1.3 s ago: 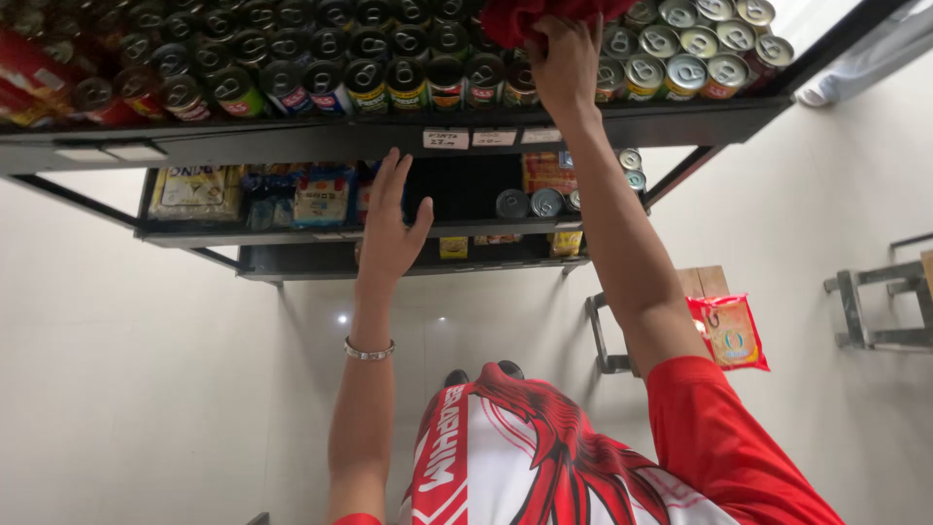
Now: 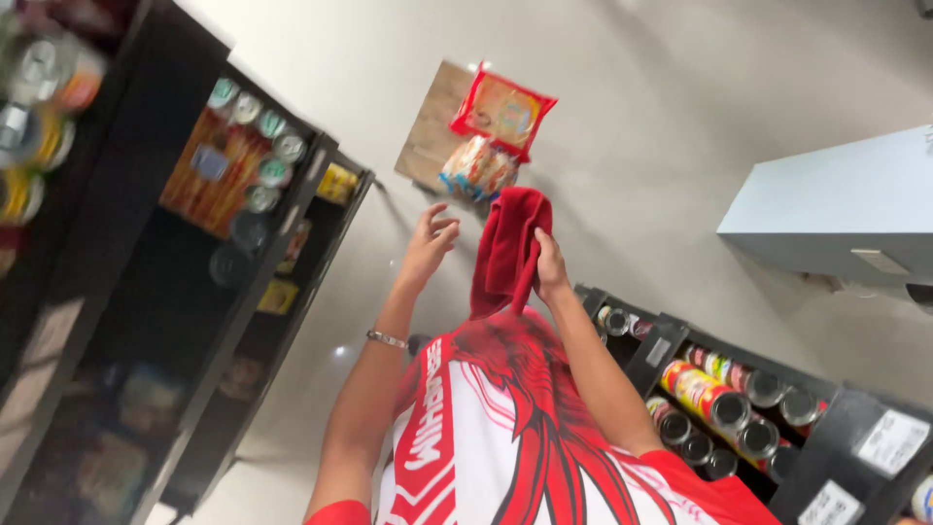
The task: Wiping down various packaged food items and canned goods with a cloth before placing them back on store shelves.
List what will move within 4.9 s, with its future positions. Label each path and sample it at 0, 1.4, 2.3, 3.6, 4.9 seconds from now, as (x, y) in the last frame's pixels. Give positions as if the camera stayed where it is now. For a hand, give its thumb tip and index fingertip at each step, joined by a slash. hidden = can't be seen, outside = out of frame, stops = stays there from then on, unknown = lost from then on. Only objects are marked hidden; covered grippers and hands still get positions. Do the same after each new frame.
red cloth: (509, 248) (524, 120) (605, 128) (498, 225) (470, 280)
white noodle packet with orange print: (481, 160) (504, 93) (550, 108) (473, 267) (441, 348)
left hand: (455, 227)/(446, 205) (504, 105)/(494, 60) (541, 78)/(566, 31) (467, 292)/(450, 244) (392, 386)/(403, 306)
right hand: (539, 231)/(522, 222) (503, 145)/(515, 119) (580, 158)/(560, 125) (514, 244)/(494, 214) (478, 332)/(458, 271)

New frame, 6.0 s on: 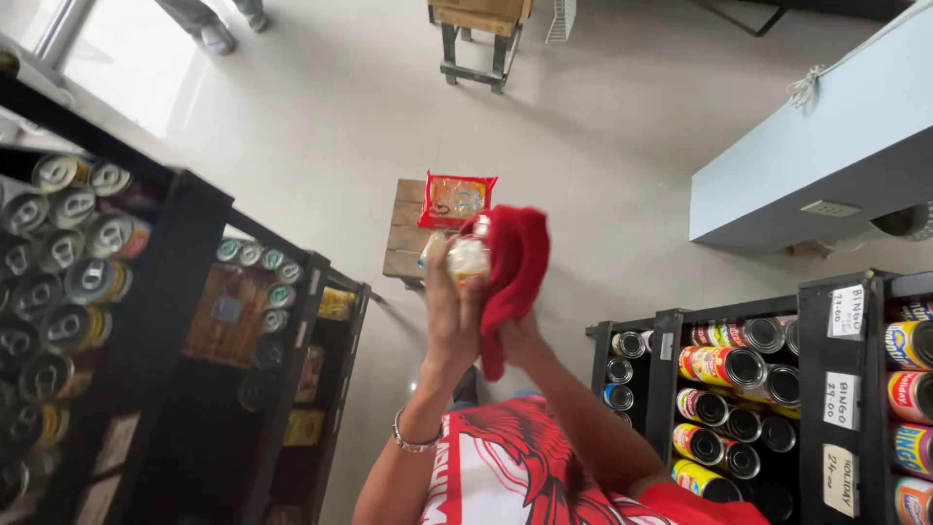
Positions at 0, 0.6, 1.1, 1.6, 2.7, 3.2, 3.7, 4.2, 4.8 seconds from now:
red cloth: (515, 270) (523, 375) (430, 505) (442, 504) (511, 266) (505, 303) (394, 413) outside outside
white noodle packet with orange print: (466, 262) (479, 421) outside outside (478, 280) (474, 292) (371, 453) outside outside
left hand: (477, 276)/(458, 238) (482, 443)/(473, 396) outside/(371, 500) outside/(404, 498) (475, 256)/(458, 219) (458, 262)/(445, 247) (399, 432)/(342, 461) outside outside
right hand: (501, 298)/(497, 267) (511, 399)/(512, 357) outside/(429, 502) outside/(436, 501) (517, 273)/(512, 235) (497, 261)/(479, 249) (394, 397)/(369, 403) outside outside

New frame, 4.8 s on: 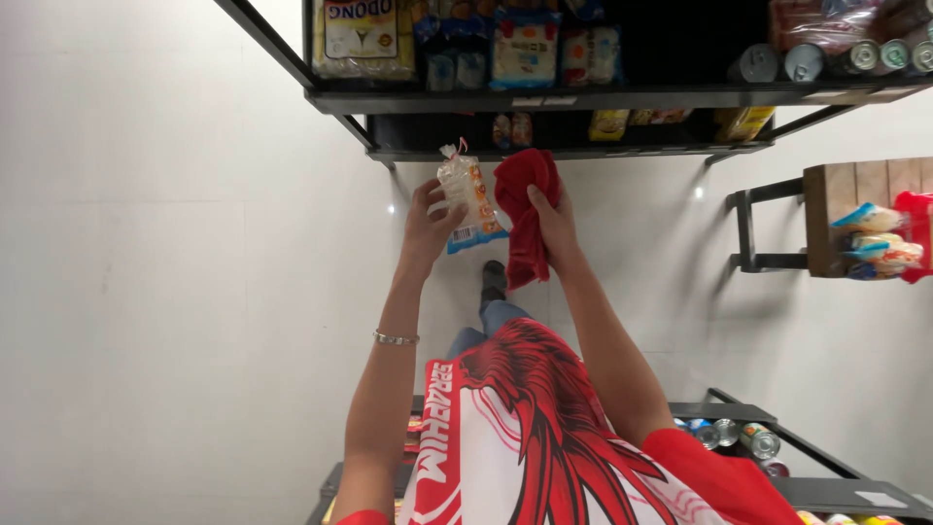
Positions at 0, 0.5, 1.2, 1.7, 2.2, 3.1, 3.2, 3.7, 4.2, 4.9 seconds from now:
red cloth: (525, 207) (411, 230) (451, 220) (482, 193) (479, 195) (472, 74) (471, 74) (477, 92) (642, 291) (898, 317)
white noodle packet with orange print: (466, 201) (385, 144) (428, 153) (439, 157) (447, 144) outside outside hidden hidden hidden
left hand: (463, 207)/(440, 178) (361, 157)/(355, 114) (416, 167)/(407, 109) (439, 179)/(416, 142) (445, 170)/(427, 137) outside outside (451, 100)/(447, 83) (623, 252)/(623, 247) (881, 268)/(869, 255)
right hand: (532, 185)/(532, 168) (402, 190)/(401, 165) (435, 176)/(453, 158) (456, 181)/(467, 141) (461, 191)/(467, 157) (453, 28)/outside (452, 23)/outside (487, 91)/(507, 49) (659, 287)/(658, 265) outside/(915, 306)

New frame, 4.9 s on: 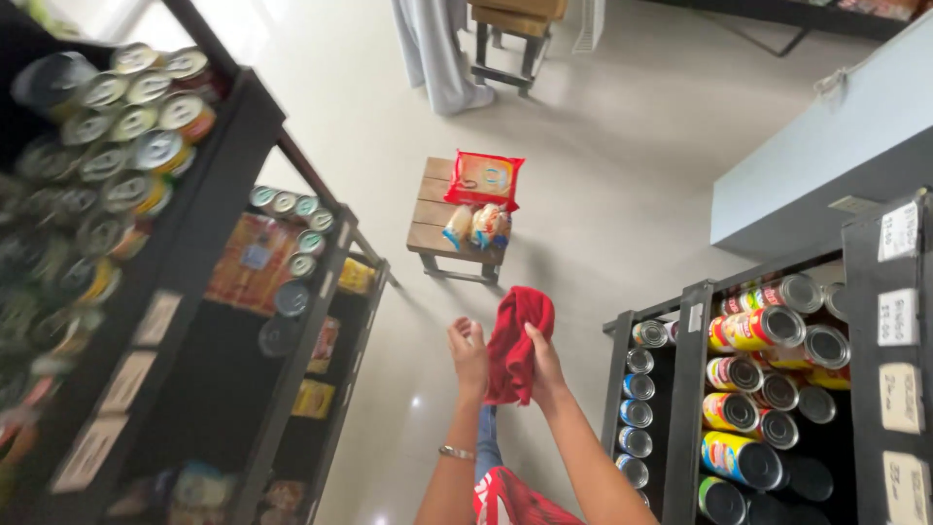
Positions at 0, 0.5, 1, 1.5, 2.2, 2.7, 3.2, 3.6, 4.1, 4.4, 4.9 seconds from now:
red cloth: (518, 340) (516, 254) (524, 262) (571, 153) (620, 72) (610, 177) (588, 226) (539, 336) (451, 496) outside outside
white noodle packet with orange print: (487, 225) (487, 225) (486, 215) (549, 155) (585, 64) (594, 139) (551, 225) (496, 320) (387, 486) outside outside
left hand: (475, 324)/(466, 319) (490, 229)/(472, 219) (496, 220)/(476, 206) (558, 157)/(541, 128) (607, 31)/(585, 26) (585, 90)/(591, 92) (534, 204)/(522, 194) (512, 323)/(496, 313) outside/(359, 475) outside outside
right hand: (529, 324)/(513, 316) (527, 232)/(524, 235) (536, 244)/(528, 252) (563, 162)/(582, 151) (621, 68)/(613, 63) (625, 151)/(603, 141) (597, 203)/(583, 195) (539, 333)/(528, 317) (448, 504)/(439, 472) outside outside

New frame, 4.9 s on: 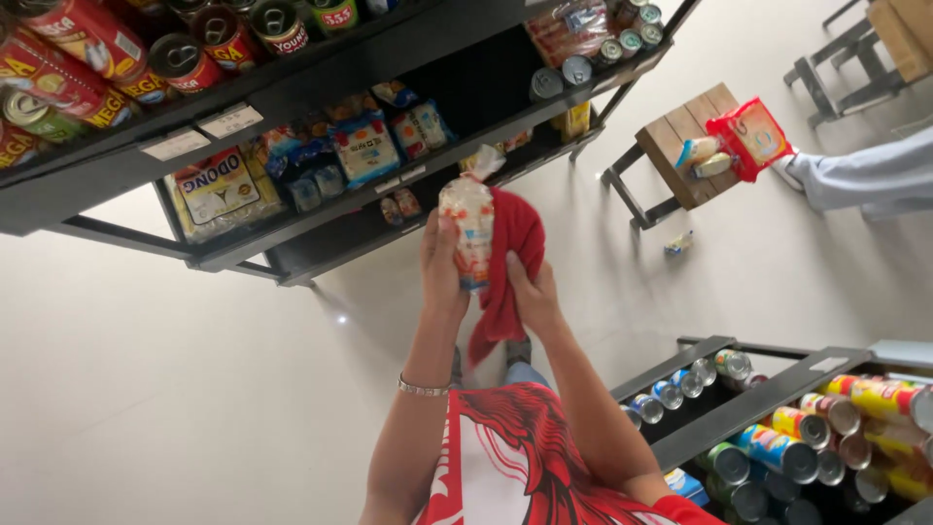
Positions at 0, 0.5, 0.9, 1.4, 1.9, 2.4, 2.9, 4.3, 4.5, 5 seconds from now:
red cloth: (510, 262) (499, 254) (437, 281) (395, 266) (385, 233) (351, 145) (340, 153) (348, 181) (348, 169) (384, 217)
white noodle packet with orange print: (468, 229) (449, 227) (348, 257) (345, 224) (337, 180) (304, 107) (306, 117) (297, 120) (304, 114) hidden
left hand: (450, 219)/(462, 200) (463, 241)/(423, 224) (361, 272)/(324, 257) (355, 243)/(331, 222) (355, 208)/(312, 186) (299, 107)/(280, 98) (295, 121)/(281, 114) (342, 176)/(311, 138) (334, 146)/(307, 119) (373, 216)/(360, 193)
right hand: (511, 254)/(499, 242) (483, 248)/(489, 222) (410, 274)/(426, 243) (373, 259)/(366, 215) (369, 218)/(363, 185) (317, 111)/(314, 91) (324, 125)/(329, 90) (308, 138)/(308, 126) (319, 121)/(317, 111) (380, 187)/(375, 173)

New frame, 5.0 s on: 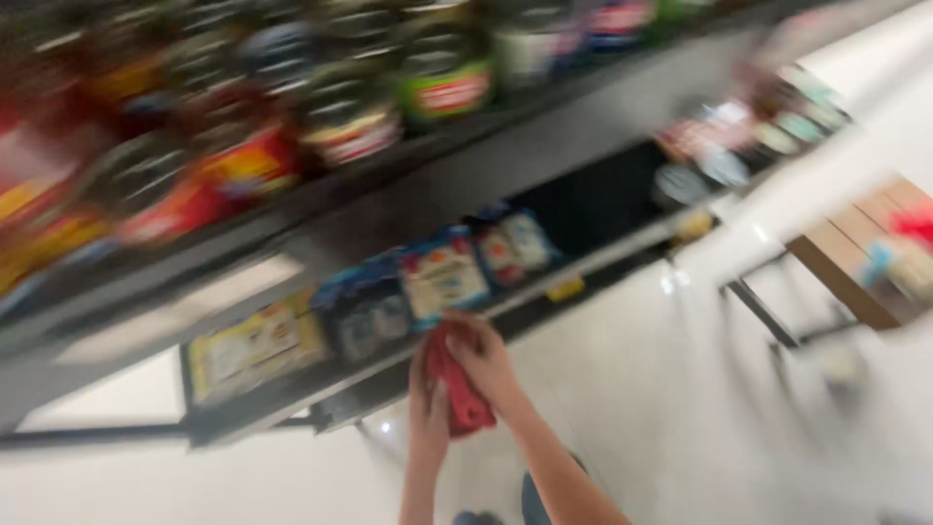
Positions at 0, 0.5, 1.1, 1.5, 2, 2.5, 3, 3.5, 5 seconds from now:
red cloth: (458, 382) (753, 463) outside (923, 426) (856, 429) outside outside outside outside
noodle packet with blue and yellow print: (843, 370) (843, 370) (843, 370) (843, 370) (922, 377) outside outside outside hidden
left hand: (442, 380)/(423, 344) (733, 451)/(729, 430) outside (833, 404)/(829, 389) unknown
right hand: (453, 339)/(446, 317) (773, 450)/(795, 421) outside (921, 422)/outside (855, 432)/(890, 433) outside outside outside outside

